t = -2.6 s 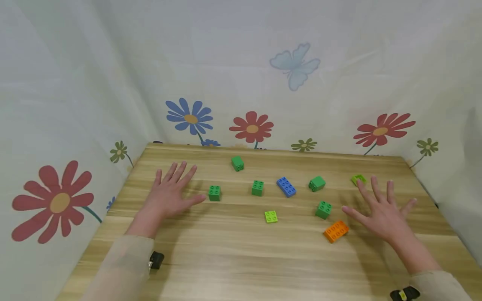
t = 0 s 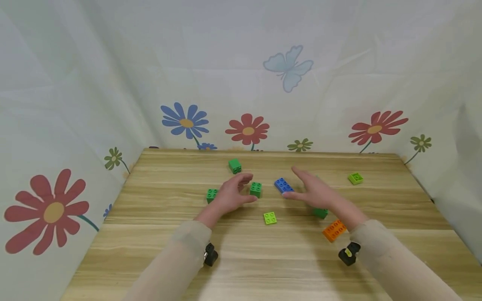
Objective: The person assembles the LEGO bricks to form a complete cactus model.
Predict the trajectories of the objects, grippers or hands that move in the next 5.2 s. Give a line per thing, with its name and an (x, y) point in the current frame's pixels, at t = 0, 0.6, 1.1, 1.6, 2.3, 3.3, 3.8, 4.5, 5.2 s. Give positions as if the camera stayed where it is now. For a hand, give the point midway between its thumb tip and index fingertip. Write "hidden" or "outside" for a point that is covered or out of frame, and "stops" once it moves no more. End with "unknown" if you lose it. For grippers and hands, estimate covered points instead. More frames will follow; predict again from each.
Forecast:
blue rectangular brick: (284, 186) (284, 186) (284, 186) (285, 187) (284, 188) (283, 186) (272, 186) (265, 190) (262, 189)
right hand: (282, 179) (278, 183) (275, 184) (276, 184) (277, 187) (278, 184) (267, 185) (260, 189) (257, 188)

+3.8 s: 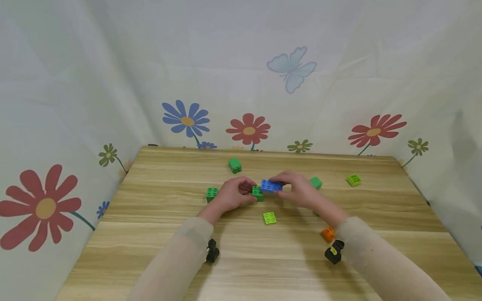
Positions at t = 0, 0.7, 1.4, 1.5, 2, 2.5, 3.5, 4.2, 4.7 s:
blue rectangular brick: (272, 186) (265, 190) stops
right hand: (267, 185) (260, 188) stops

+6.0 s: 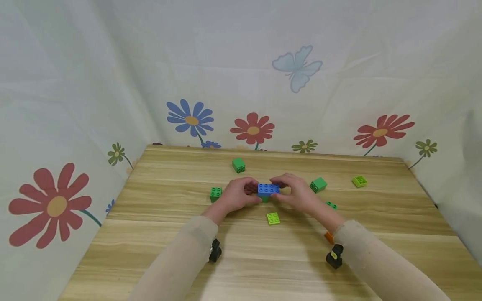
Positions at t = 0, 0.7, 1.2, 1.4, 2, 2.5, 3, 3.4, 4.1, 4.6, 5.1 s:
lime green square brick: (273, 218) (273, 218) (273, 218) (273, 218) (273, 218) (273, 218) (273, 218) (273, 219) (272, 193) (268, 186) (265, 187)
right hand: (266, 187) (266, 188) (269, 186) (275, 188) (276, 209) (268, 215) (266, 216) (266, 216) (266, 192) (262, 186) (259, 186)

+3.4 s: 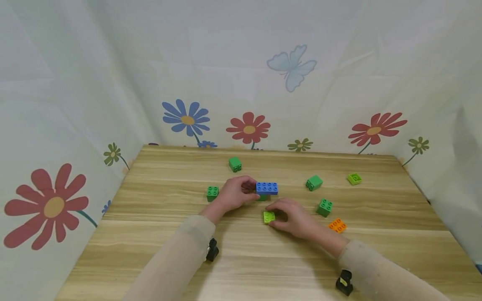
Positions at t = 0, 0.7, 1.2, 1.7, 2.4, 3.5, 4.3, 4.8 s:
lime green square brick: (269, 217) (268, 192) (264, 185) stops
right hand: (262, 215) (263, 191) (258, 184) stops

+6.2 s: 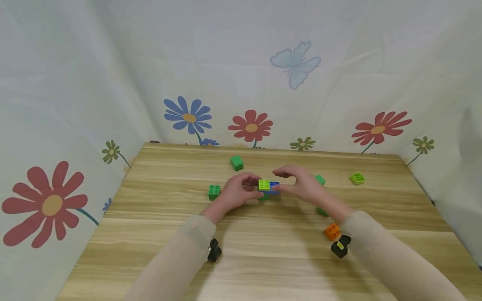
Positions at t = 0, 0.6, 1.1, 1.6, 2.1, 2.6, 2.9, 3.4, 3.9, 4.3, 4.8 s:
orange rectangular brick: (332, 232) (332, 232) (332, 232) (332, 232) (337, 227) (329, 228) (329, 229) (328, 230) (314, 226) (298, 211) (286, 193)
right hand: (268, 180) (297, 183) (323, 196) (338, 215) (332, 224) (326, 228) (325, 226) (321, 228) (309, 224) (296, 209) (284, 194)

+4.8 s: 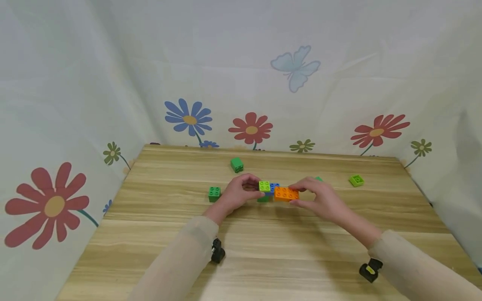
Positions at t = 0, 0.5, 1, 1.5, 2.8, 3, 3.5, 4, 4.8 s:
orange rectangular brick: (286, 194) (277, 187) (268, 183) (262, 183) stops
left hand: (258, 187) (257, 187) (258, 187) (258, 186) (258, 186) (257, 186) (256, 187) (244, 184) (216, 179)
right hand: (284, 195) (276, 188) (267, 184) (261, 184) stops

